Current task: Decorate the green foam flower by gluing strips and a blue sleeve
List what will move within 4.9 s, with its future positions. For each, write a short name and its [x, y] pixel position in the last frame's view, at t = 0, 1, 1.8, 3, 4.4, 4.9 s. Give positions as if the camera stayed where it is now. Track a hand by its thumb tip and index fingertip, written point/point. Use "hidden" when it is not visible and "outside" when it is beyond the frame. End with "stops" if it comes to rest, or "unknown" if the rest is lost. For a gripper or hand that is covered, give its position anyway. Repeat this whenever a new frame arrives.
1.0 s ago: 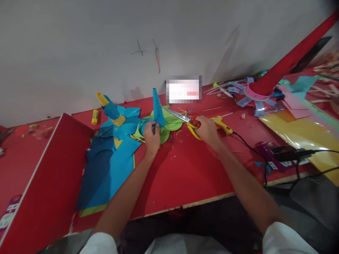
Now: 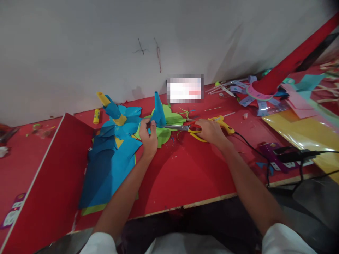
scissors with yellow and red handles: [188, 128] [181, 128] [179, 134] [181, 132] stops
small blue foam piece: [154, 121] [159, 95] [165, 96] [168, 99] [172, 101] [171, 103]
right hand: [192, 130]/[195, 128] [174, 139]/[180, 137] [174, 141]/[180, 144] stops

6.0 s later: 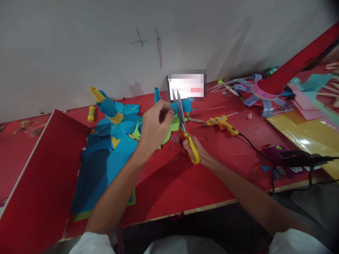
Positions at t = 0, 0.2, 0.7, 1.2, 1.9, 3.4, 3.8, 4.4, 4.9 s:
small blue foam piece: [181, 107] [179, 105] [179, 105] [175, 107] [168, 103] [155, 101] [157, 101] [167, 101] [167, 106]
left hand: [173, 111]/[170, 116] [171, 110]/[169, 115] [170, 110]/[169, 115] [169, 108]/[168, 112] [165, 106]/[165, 109] [159, 99]/[159, 97] [160, 99]/[159, 100] [168, 101]/[162, 109] [165, 107]/[163, 111]
right hand: [181, 140]/[180, 143] [181, 140]/[180, 144] [180, 141]/[183, 145] [177, 142]/[182, 144] [176, 142]/[184, 145] [173, 144]/[183, 145] [176, 141]/[185, 144] [181, 139]/[182, 144] [178, 142]/[183, 145]

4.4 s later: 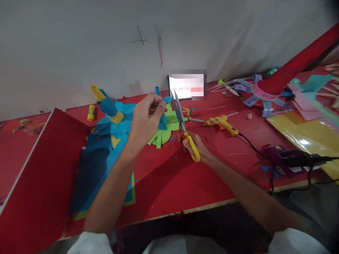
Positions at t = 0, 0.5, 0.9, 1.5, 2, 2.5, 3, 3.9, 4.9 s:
scissors with yellow and red handles: [184, 131] [184, 131] [182, 132] [182, 133] [182, 132] [183, 131] [188, 126] [173, 153] [173, 153]
small blue foam piece: [167, 100] [168, 105] [167, 106] [163, 107] [163, 104] [169, 104] [145, 86] [177, 107] [176, 106]
left hand: [169, 100]/[163, 109] [166, 106]/[163, 110] [162, 107]/[162, 111] [160, 107]/[160, 110] [161, 104]/[159, 108] [168, 103]/[163, 110] [152, 89]/[148, 100] [184, 110]/[174, 117] [183, 108]/[174, 115]
right hand: [181, 139]/[182, 143] [178, 142]/[183, 144] [177, 142]/[185, 145] [175, 144]/[184, 145] [176, 143]/[185, 144] [181, 141]/[181, 144] [181, 134]/[188, 133] [183, 134]/[182, 134] [195, 121]/[196, 123]

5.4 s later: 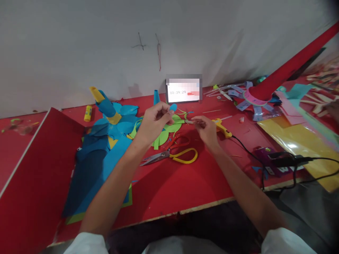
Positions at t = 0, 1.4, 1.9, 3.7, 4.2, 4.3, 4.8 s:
small blue foam piece: [173, 107] [182, 129] [183, 130] [179, 132] [179, 132] [179, 133] [177, 135]
left hand: [179, 109]/[170, 116] [178, 131]/[178, 134] [180, 133]/[186, 127] [146, 129]/[145, 130] unknown
right hand: [195, 121]/[193, 121] [183, 130]/[183, 129] [184, 127]/[188, 134] [181, 132]/[183, 134] [181, 131]/[184, 134] [181, 132]/[183, 134] [180, 133]/[182, 136]

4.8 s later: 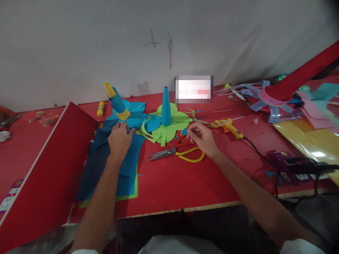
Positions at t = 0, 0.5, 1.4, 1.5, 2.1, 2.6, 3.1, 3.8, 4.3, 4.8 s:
small blue foam piece: [184, 132] [184, 133] [183, 134] [183, 133] [176, 141] [179, 138] hidden hidden hidden hidden
green foam offcut strips: [144, 131] [145, 131] [135, 129] [133, 129] [140, 124] [136, 127] [104, 124] [111, 131] stops
blue rectangular foam sheet: [131, 152] [131, 152] [131, 152] [131, 152] [134, 150] [146, 151] [146, 151] [146, 151] [172, 179] [172, 206]
left hand: [134, 128]/[130, 129] [143, 130]/[141, 127] [122, 124]/[121, 125] [117, 125]/[117, 123] [161, 137]/[163, 130] [136, 130]/[134, 129] [102, 126]/[94, 118] [134, 139]/[130, 139] [161, 176]/[157, 168] [163, 201]/[176, 193]
right hand: [187, 131]/[189, 133] [186, 132]/[188, 134] [185, 133]/[187, 135] [186, 133]/[187, 135] [180, 141]/[180, 143] [182, 137]/[183, 139] [196, 128]/[193, 128] [199, 133]/[197, 135] [202, 132]/[200, 134] [197, 134]/[195, 135]

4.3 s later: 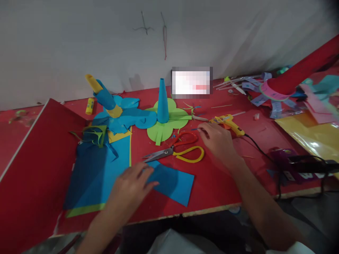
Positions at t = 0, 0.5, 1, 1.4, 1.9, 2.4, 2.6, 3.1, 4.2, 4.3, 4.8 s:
scissors with yellow and red handles: [174, 151] [174, 151] [174, 151] [174, 151] [174, 153] [173, 156] stops
yellow hot glue gun: [228, 123] [228, 123] [228, 123] [228, 123] [228, 123] [226, 121] [225, 121] [217, 119] [212, 122] stops
blue rectangular foam sheet: [169, 182] [169, 214] [108, 151] [107, 161] stops
left hand: [157, 179]/[153, 170] [159, 209]/[174, 199] [130, 153]/[132, 136] [196, 166]/[199, 152] [189, 158]/[186, 149] [185, 156]/[184, 151] [183, 156]/[184, 151] [182, 157]/[184, 150] [185, 156]/[184, 151] [186, 153]/[185, 147] [189, 143]/[187, 134]
right hand: [201, 130]/[198, 131] [195, 132]/[193, 133] [186, 138]/[181, 139] [200, 128]/[196, 129] [197, 135]/[196, 137] [221, 122]/[232, 121] [221, 125]/[233, 124] [215, 126]/[222, 119] [218, 127]/[215, 125] [218, 127]/[215, 124] [216, 126]/[215, 123]

